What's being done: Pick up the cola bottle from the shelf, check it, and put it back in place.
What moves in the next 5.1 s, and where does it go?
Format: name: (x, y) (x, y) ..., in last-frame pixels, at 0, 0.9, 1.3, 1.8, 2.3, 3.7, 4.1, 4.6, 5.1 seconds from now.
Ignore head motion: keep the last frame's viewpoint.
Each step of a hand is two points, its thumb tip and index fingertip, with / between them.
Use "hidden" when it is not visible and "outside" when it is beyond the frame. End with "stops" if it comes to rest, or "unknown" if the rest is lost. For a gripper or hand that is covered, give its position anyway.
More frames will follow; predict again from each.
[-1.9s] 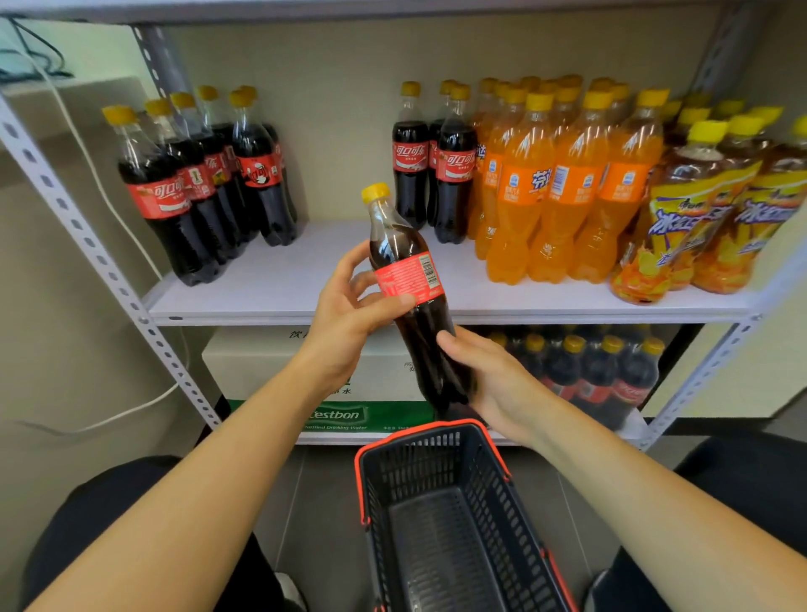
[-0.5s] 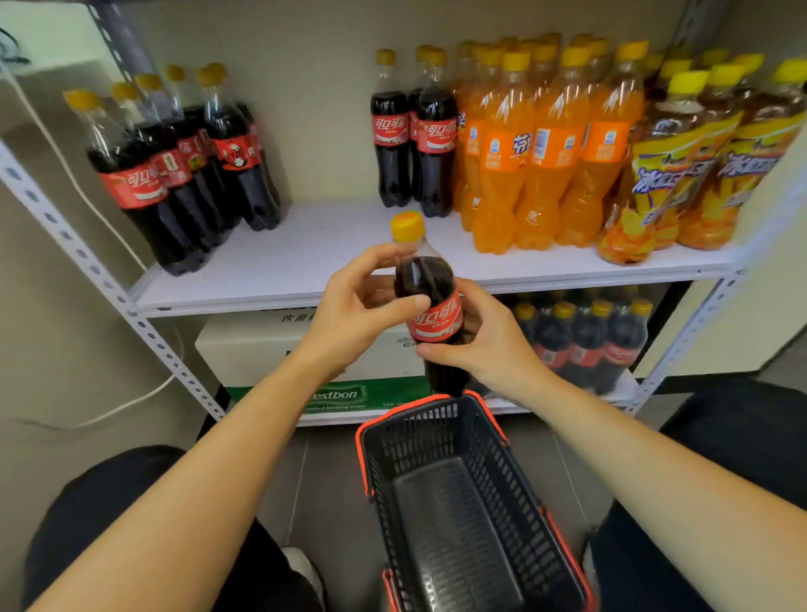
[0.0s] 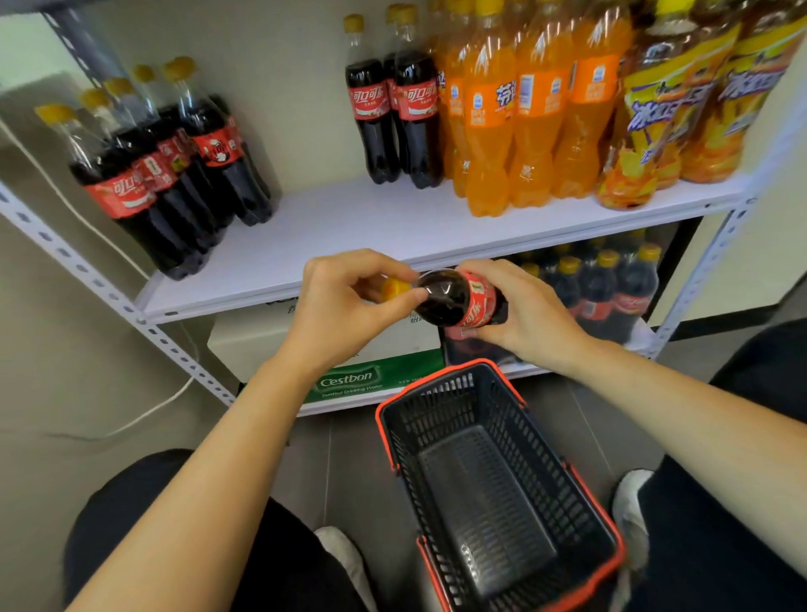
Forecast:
cola bottle with yellow cap: (456, 298) (450, 315) (468, 267) (499, 235) (491, 253) (245, 164) (223, 162) (204, 169) (203, 171)
cola bottle with yellow cap: (419, 103) (419, 103) (419, 103) (419, 103) (419, 103) (419, 103) (405, 109) (374, 131) (368, 144)
left hand: (418, 292)/(412, 280) (390, 247)/(387, 233) (433, 294)/(436, 264) (466, 334)/(445, 250) (435, 281)/(440, 244) (294, 218)/(265, 208) (260, 213)/(219, 193) (251, 213)/(211, 202) (259, 224)/(213, 221)
right hand: (462, 335)/(460, 264) (454, 349)/(436, 291) (463, 286)/(455, 255) (509, 218)/(485, 228) (522, 204)/(483, 233) (387, 161)/(421, 141) (395, 158)/(432, 140) (367, 179)/(385, 153) (363, 200)/(370, 175)

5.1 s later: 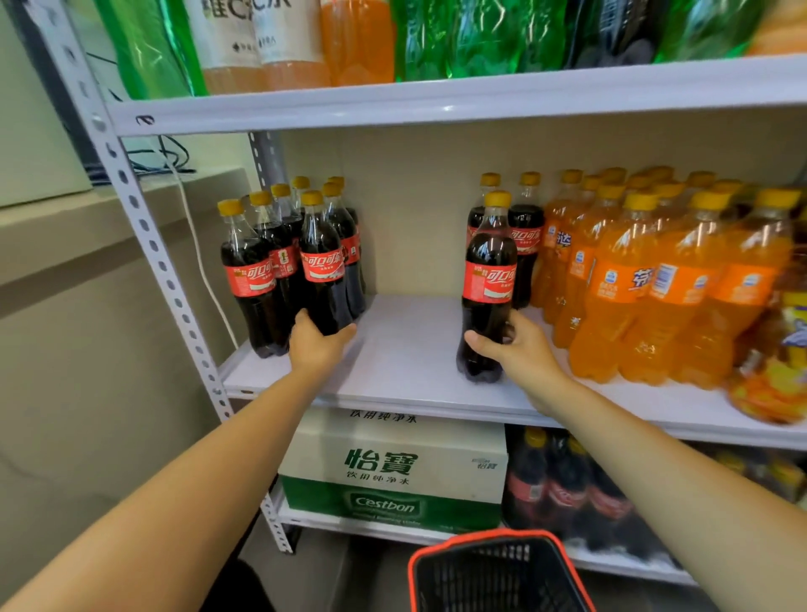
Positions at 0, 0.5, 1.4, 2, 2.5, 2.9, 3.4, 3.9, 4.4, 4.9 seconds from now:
cola bottle with yellow cap: (488, 289) (516, 389) (524, 440) (530, 449) (525, 449) (518, 448) (559, 478) (574, 481) (587, 479) (559, 501)
left hand: (355, 326)/(314, 312) (525, 387)/(497, 349) (512, 426)/(492, 377) (517, 433)/(505, 386) (517, 435)/(499, 387) (510, 428)/(492, 386) (551, 486)/(535, 390) (523, 456)/(513, 433) (510, 427)/(519, 403) (502, 424)/(497, 376)
right hand: (466, 334)/(479, 313) (497, 447)/(517, 423) (531, 522)/(514, 483) (532, 536)/(513, 479) (528, 530)/(511, 481) (512, 537)/(532, 464) (525, 513)/(531, 426) (553, 510)/(566, 427) (554, 509)/(570, 427) (535, 532)/(533, 457)

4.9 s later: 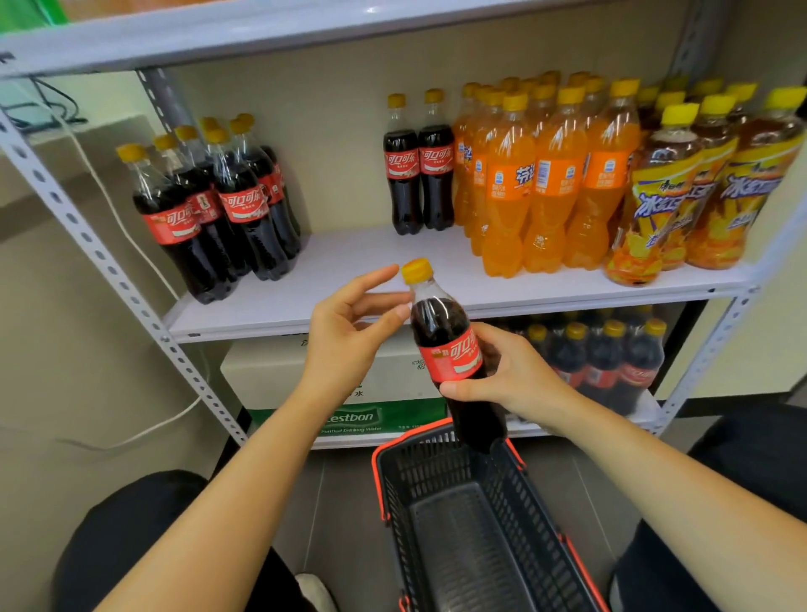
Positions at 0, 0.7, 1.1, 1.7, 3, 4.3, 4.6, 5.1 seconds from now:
cola bottle with yellow cap: (453, 357) (509, 295) (495, 303) (499, 305) (227, 223) stops
cola bottle with yellow cap: (402, 165) (402, 165) (402, 165) (402, 165) (402, 165) (393, 186) (380, 239) (412, 302)
left hand: (406, 308)/(397, 270) (459, 362)/(442, 322) (460, 358)/(440, 285) (429, 329)/(434, 313) (278, 267)/(252, 263) (275, 249)/(251, 242) (356, 236)/(349, 235) (386, 266)/(413, 267)
right hand: (443, 389)/(441, 336) (498, 311)/(495, 294) (506, 299)/(485, 298) (505, 299)/(492, 293) (387, 245)/(404, 223) (380, 232)/(399, 211) (386, 279)/(397, 259) (419, 351)/(418, 330)

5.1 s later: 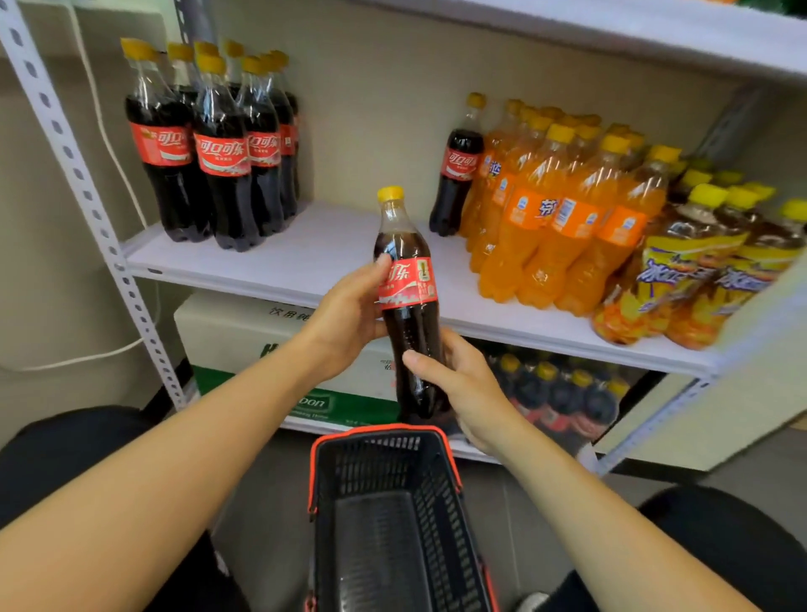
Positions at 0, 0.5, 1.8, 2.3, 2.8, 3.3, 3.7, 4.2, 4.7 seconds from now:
cola bottle with yellow cap: (409, 303) (410, 313) (396, 286) (397, 278) (387, 285) (386, 292) (431, 337) (441, 345) (442, 351)
left hand: (391, 258)/(415, 267) (389, 268)/(413, 278) (379, 290)/(380, 254) (381, 291)/(377, 242) (388, 274)/(367, 236) (391, 285)/(367, 242) (448, 348)/(429, 289) (427, 311)/(417, 296) (410, 286)/(420, 288)
right hand: (401, 355)/(403, 333) (406, 363)/(420, 349) (454, 329)/(441, 327) (466, 321)/(426, 334) (442, 339)/(430, 325) (415, 351)/(426, 328) (407, 374)/(429, 325) (425, 387)/(445, 326) (425, 391)/(442, 330)

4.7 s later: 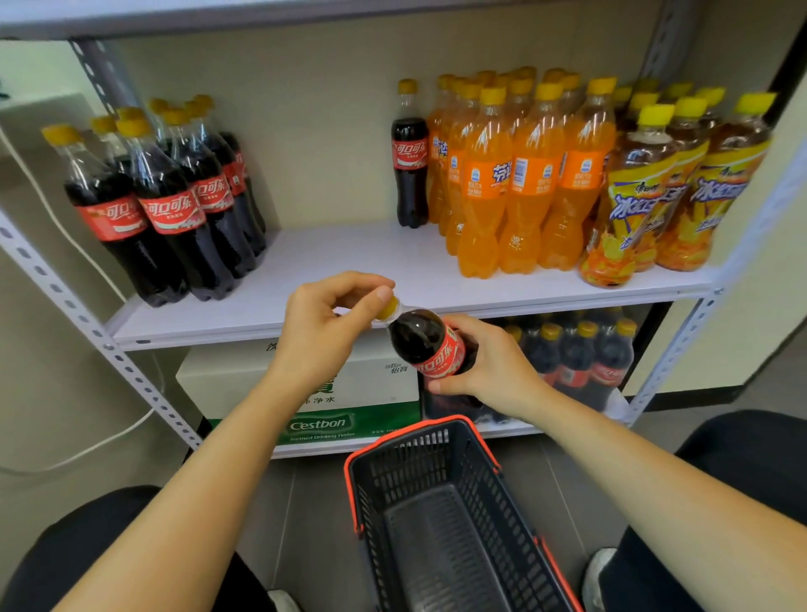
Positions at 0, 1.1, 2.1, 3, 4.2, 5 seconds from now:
cola bottle with yellow cap: (431, 344) (436, 351) (477, 292) (470, 301) (280, 173) (273, 174)
cola bottle with yellow cap: (410, 155) (410, 155) (410, 155) (410, 155) (408, 156) (397, 166)
left hand: (382, 290)/(392, 290) (384, 295)/(382, 264) (428, 325)/(419, 270) (406, 353)/(410, 300) (307, 217)/(278, 203) (306, 221)/(270, 204)
right hand: (430, 386)/(431, 322) (421, 380)/(425, 331) (501, 261)/(461, 279) (482, 279)/(455, 286) (378, 206)/(423, 175) (380, 208)/(405, 190)

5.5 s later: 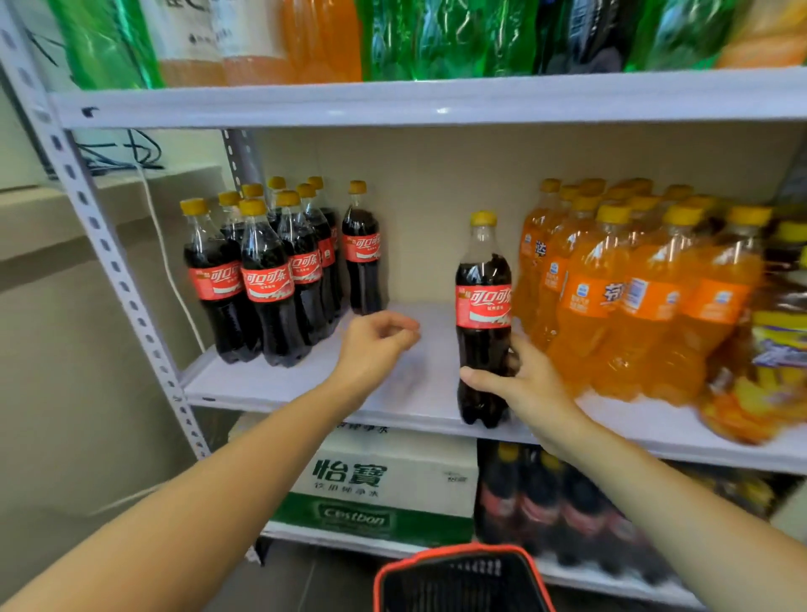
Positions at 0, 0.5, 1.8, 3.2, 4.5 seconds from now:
cola bottle with yellow cap: (483, 321) (472, 406) (465, 420) (474, 439) (489, 455)
left hand: (411, 335)/(417, 328) (483, 408)/(452, 368) (456, 416)/(438, 370) (452, 389)/(460, 370) (443, 402)/(440, 413)
right hand: (458, 371)/(476, 337) (448, 481)/(480, 439) (465, 489)/(467, 440) (465, 495)/(483, 436) (481, 497)/(502, 426)

